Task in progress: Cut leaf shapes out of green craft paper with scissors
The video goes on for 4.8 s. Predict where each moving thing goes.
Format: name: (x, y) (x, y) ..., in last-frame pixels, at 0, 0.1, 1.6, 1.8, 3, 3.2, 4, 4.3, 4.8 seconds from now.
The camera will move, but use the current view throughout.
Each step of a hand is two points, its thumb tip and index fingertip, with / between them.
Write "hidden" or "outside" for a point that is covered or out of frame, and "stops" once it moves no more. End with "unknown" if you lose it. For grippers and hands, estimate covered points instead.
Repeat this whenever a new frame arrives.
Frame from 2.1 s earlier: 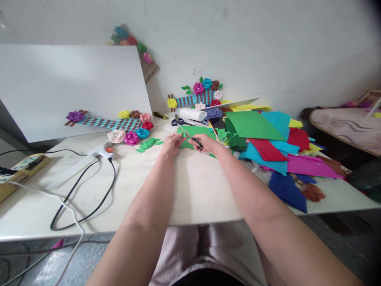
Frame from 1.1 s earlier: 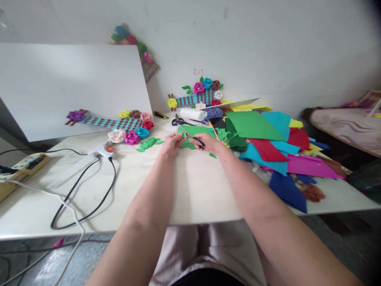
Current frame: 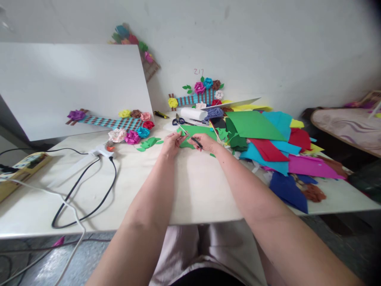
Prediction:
black-handled scissors: (191, 138) (191, 138) (197, 128) (198, 128) (195, 137) stops
left hand: (182, 132)/(178, 136) (182, 132)/(178, 136) (189, 135)/(184, 136) (190, 137)/(185, 137) (184, 134)/(181, 135) stops
right hand: (187, 142)/(192, 144) (187, 143)/(192, 144) (190, 133)/(193, 129) (191, 133)/(194, 127) (189, 139)/(194, 145) (188, 139)/(193, 145) stops

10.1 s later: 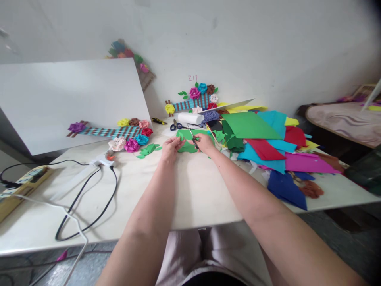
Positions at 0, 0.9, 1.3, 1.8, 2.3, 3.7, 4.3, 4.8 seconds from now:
green paper sheet with scalloped edge: (192, 137) (192, 137) (192, 137) (192, 137) (192, 137) (184, 143) (185, 139) (184, 134)
small green paper leaf: (183, 139) (187, 143) (185, 143) (170, 142) (167, 142) (158, 148) (158, 148) hidden
left hand: (181, 137)/(178, 139) (187, 141)/(185, 142) (186, 139)/(183, 142) (167, 136)/(165, 139) (165, 138)/(162, 139) (181, 148)/(174, 144) (178, 140)/(176, 140) (176, 136)/(173, 137)
right hand: (189, 142)/(191, 140) (188, 137)/(190, 132) (187, 140)/(188, 133) (190, 141)/(191, 135) (190, 142)/(191, 137) (198, 142)/(199, 138) (196, 144)/(197, 140) (190, 149)/(191, 145)

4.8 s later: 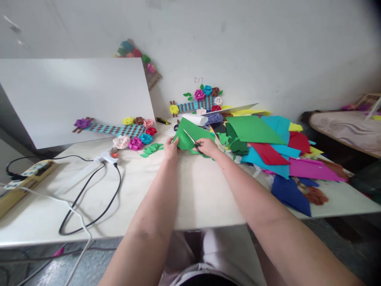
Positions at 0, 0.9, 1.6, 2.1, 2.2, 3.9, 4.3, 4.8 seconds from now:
black-handled scissors: (195, 142) (201, 132) (210, 129) (213, 128) (214, 128) hidden (208, 139) (205, 141)
left hand: (180, 137)/(177, 137) (183, 135)/(181, 138) (187, 137)/(185, 142) (194, 149)/(190, 145) (194, 148)/(189, 145) (188, 139)/(187, 143) (182, 135)/(182, 139) (192, 139)/(189, 142)
right hand: (193, 150)/(194, 145) (195, 138)/(197, 132) (203, 131)/(206, 129) (208, 128)/(209, 129) (209, 127)/(211, 129) unknown

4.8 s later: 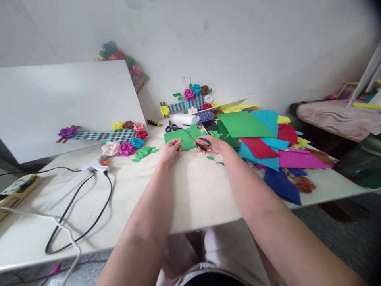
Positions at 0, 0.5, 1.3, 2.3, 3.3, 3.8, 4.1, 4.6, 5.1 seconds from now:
black-handled scissors: (197, 141) (204, 136) (202, 143) (215, 135) (204, 137) (202, 136) (210, 129) (192, 132) (206, 137)
green paper sheet with scalloped edge: (184, 139) (185, 139) (184, 139) (186, 139) (187, 136) (185, 131) (190, 118) (168, 106) (166, 122)
left hand: (183, 139)/(181, 143) (183, 140)/(180, 144) (181, 138)/(179, 142) (182, 138)/(180, 140) (176, 138)/(177, 139) (180, 137)/(181, 138) (188, 133)/(189, 132) (160, 129)/(162, 126) (162, 131)/(165, 131)
right hand: (194, 141)/(195, 145) (198, 139)/(204, 141) (198, 143)/(202, 148) (207, 132)/(212, 136) (199, 138)/(202, 141) (198, 139)/(200, 140) (206, 130)/(208, 130) (190, 129)/(188, 134) (202, 133)/(203, 136)

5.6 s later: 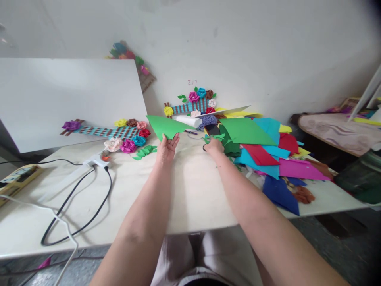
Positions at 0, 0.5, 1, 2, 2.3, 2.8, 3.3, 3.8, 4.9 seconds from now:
green paper sheet with scalloped edge: (168, 127) (174, 128) (195, 133) (188, 130) (188, 131) (190, 138) (191, 134) (193, 129) (189, 124)
left hand: (164, 132)/(168, 133) (168, 135)/(171, 134) (176, 138)/(179, 138) (181, 146)/(179, 142) (179, 146)/(178, 141) (180, 149)/(180, 141) (182, 151)/(182, 146) (181, 150)/(183, 146) (178, 136)/(179, 136)
right hand: (206, 147)/(208, 144) (202, 129)/(195, 138) (207, 129)/(207, 128) (208, 129)/(207, 129) (206, 136)/(207, 135) (205, 142)/(206, 141) (205, 147)/(206, 145) (206, 144)/(206, 140) (202, 142)/(204, 140)

